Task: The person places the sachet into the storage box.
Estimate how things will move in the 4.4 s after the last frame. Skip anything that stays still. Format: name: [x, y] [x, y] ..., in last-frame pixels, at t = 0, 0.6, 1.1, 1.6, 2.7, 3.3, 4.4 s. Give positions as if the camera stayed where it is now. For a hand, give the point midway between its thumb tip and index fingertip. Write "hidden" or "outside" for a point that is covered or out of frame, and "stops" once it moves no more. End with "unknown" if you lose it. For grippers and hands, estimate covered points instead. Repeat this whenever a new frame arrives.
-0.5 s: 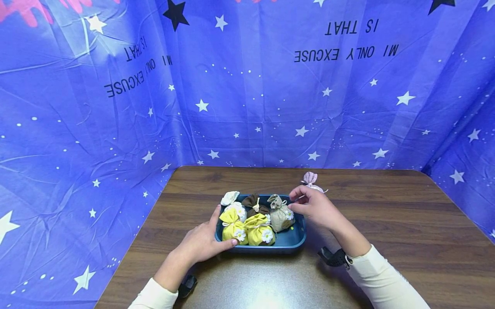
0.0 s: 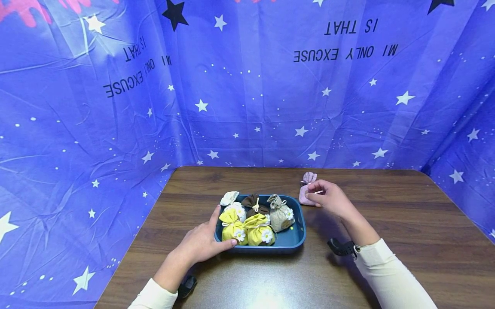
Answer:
pink fabric sachet: [312, 192] [312, 192] [312, 192] [312, 192] [311, 192] [312, 191] [302, 197]
right hand: [308, 194] [318, 188] [319, 187] [315, 188] [315, 191] [318, 189] [308, 195]

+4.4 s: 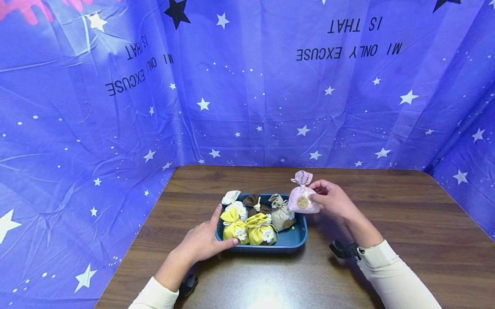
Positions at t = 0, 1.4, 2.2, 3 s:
pink fabric sachet: [304, 197] [289, 215] [285, 224] [286, 229]
right hand: [310, 195] [295, 214] [290, 221] unknown

